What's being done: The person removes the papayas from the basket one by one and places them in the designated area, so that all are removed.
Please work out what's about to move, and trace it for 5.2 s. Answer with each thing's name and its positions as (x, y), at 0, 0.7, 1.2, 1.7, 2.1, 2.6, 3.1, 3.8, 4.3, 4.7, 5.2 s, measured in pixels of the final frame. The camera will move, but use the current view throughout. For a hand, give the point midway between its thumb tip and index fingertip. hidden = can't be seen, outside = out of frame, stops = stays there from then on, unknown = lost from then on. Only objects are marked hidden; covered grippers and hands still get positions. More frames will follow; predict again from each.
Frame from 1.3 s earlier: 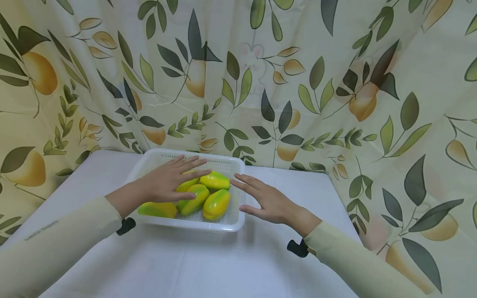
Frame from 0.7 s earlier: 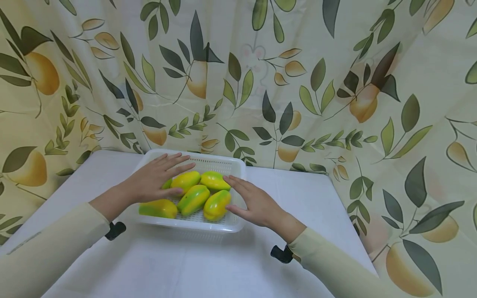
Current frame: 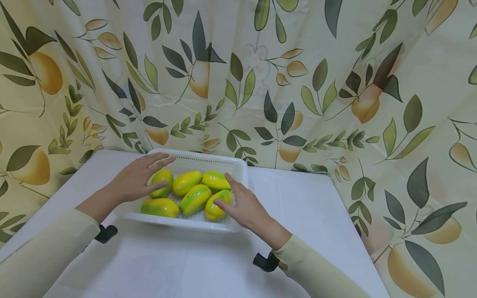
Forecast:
left hand: (181, 171) (162, 164) (155, 163) (150, 164) (147, 167) (146, 170) (146, 173) stops
right hand: (229, 186) (226, 188) (226, 192) (225, 192) (224, 194) (222, 197) (222, 202) (222, 203) (222, 201) (223, 199) (224, 197)

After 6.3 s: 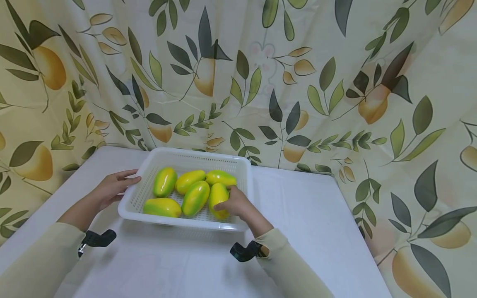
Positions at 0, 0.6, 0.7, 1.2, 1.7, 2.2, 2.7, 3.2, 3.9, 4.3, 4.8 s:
yellow-green papaya: (219, 201) (220, 200) (220, 200) (220, 198) (222, 197) (225, 195) (229, 193) (234, 191) (243, 188) (250, 187) (258, 185)
left hand: (149, 173) (149, 173) (149, 173) (148, 176) (146, 180) (144, 182) (142, 184) stops
right hand: (229, 196) (231, 197) (231, 196) (231, 195) (234, 194) (236, 192) (239, 191) (245, 188) (256, 185) (262, 184) (270, 182)

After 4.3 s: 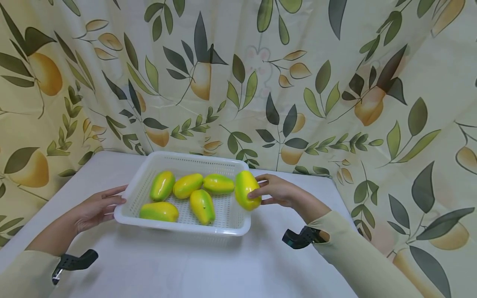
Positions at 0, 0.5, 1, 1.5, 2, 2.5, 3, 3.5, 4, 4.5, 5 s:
yellow-green papaya: (247, 190) (255, 188) (262, 186) (269, 185) (271, 187) (269, 190) stops
right hand: (260, 187) (268, 186) (273, 184) (280, 183) (283, 187) (281, 188) stops

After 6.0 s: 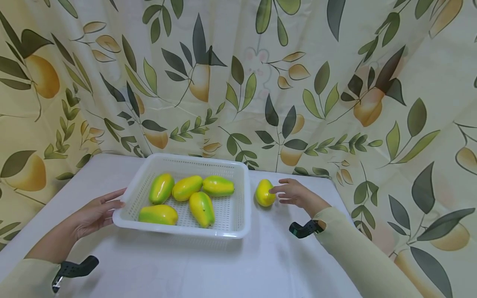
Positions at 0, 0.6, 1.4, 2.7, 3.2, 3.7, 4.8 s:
right hand: (284, 187) (267, 184) (244, 188) (219, 195) (214, 198) (212, 200) (212, 205)

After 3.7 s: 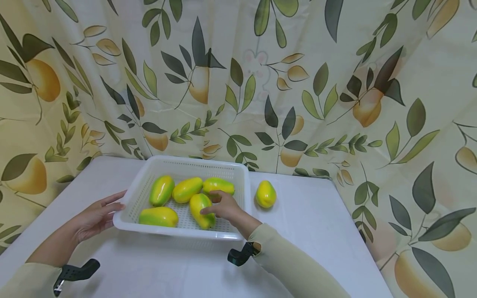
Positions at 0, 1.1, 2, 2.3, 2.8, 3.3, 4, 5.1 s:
yellow-green papaya: (202, 211) (202, 211) (201, 212) (201, 211) (202, 211) (204, 209) (211, 203) (230, 185)
right hand: (213, 201) (212, 207) (212, 206) (212, 207) (213, 207) (216, 204) (224, 198) (244, 182)

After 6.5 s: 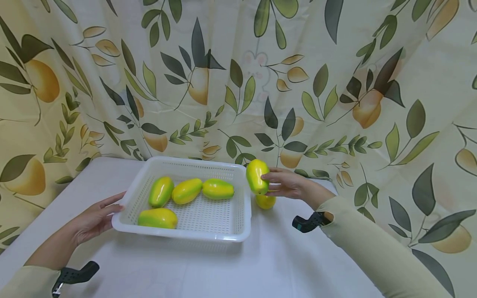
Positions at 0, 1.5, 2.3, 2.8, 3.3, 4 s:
yellow-green papaya: (258, 177) (288, 183) (290, 191) (289, 195) stops
right hand: (272, 173) (300, 180) (302, 188) (301, 192) stops

